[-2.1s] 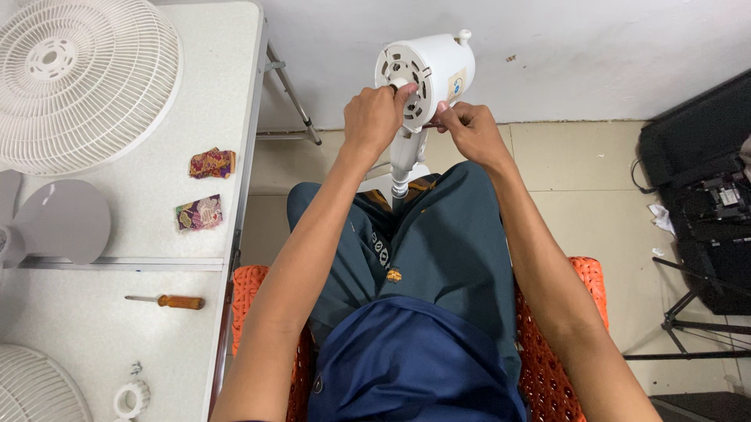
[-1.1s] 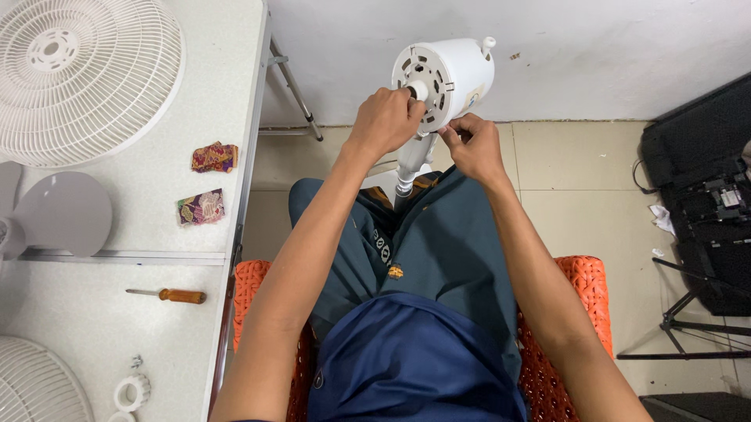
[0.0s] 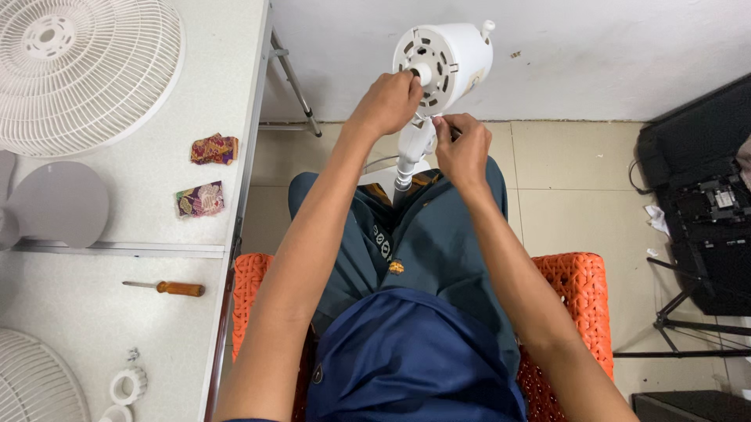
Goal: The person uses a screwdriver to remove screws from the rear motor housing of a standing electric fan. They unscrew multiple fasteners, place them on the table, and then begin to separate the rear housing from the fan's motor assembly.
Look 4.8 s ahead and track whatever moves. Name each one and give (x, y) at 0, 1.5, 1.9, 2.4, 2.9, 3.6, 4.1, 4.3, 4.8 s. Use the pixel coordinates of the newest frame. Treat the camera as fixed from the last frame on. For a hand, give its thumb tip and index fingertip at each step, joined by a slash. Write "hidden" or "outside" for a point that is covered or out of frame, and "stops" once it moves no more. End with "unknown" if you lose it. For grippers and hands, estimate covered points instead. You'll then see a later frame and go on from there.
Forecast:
small dark screwdriver: (448, 127) (438, 127) (438, 129) (443, 120) (446, 115) (446, 105) (446, 109) (441, 114) (445, 123)
left hand: (418, 78)/(410, 95) (405, 87)/(394, 94) (404, 84)/(396, 92) (411, 86)/(399, 92) (415, 83)/(403, 89) (408, 77)/(397, 83) (405, 77)/(394, 83) stops
right hand: (437, 119)/(441, 120) (427, 119)/(433, 119) (428, 119)/(432, 123) (430, 116)/(431, 125) (436, 112)/(451, 111) (442, 107)/(445, 98) (438, 107)/(439, 108) (435, 111)/(434, 115) (435, 115)/(434, 120)

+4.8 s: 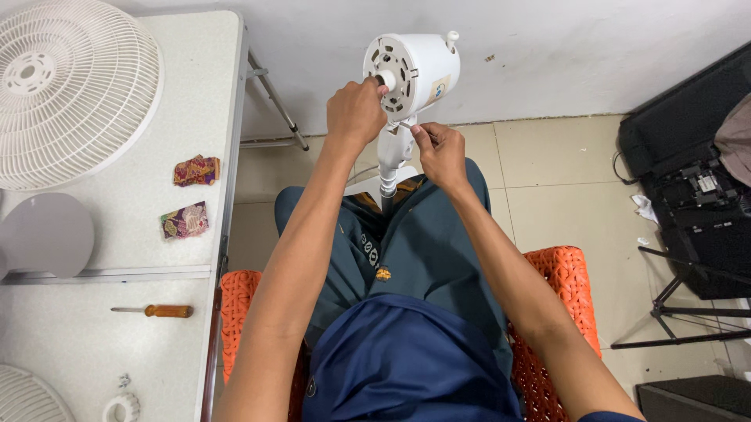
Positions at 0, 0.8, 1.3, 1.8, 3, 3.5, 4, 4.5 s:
small dark screwdriver: (425, 134) (420, 128) (425, 119) (424, 118) (423, 117) (421, 127) stops
right hand: (414, 126)/(414, 132) (413, 127)/(411, 127) (417, 123)/(418, 121) (413, 119)/(415, 116) (408, 120)/(416, 117) (409, 125)/(413, 125) stops

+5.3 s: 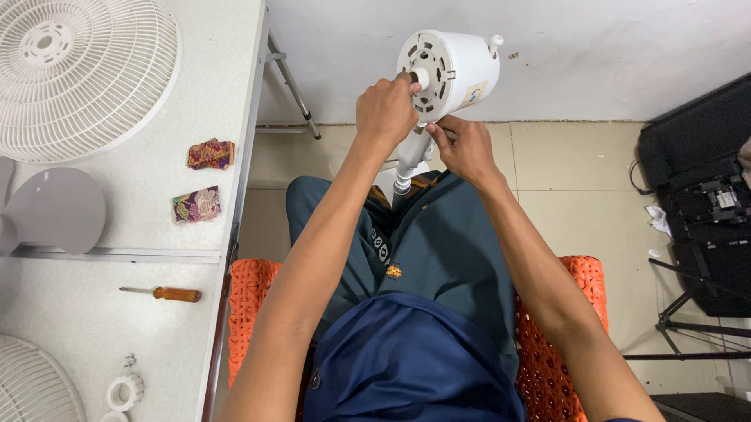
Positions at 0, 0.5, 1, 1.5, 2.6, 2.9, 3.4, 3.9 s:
white standing fan body with motor housing: (449, 75) (444, 73) (447, 77) (449, 76) (446, 86) (450, 86) (445, 78) (445, 92)
small dark screwdriver: (441, 130) (444, 126) (448, 126) (452, 129) (428, 138) (428, 143) (436, 141) (519, 51)
left hand: (412, 90)/(406, 91) (412, 91)/(406, 92) (419, 91)/(407, 97) (418, 93)/(407, 96) (405, 101)/(395, 106) (409, 107)/(399, 106) (416, 108)/(408, 102) (426, 93)/(414, 115)
right hand: (428, 125)/(431, 125) (430, 124)/(432, 121) (433, 127)/(435, 127) (437, 125)/(439, 127) (415, 136)/(422, 139) (419, 132)/(422, 139) (427, 131)/(429, 135) (503, 49)/(500, 48)

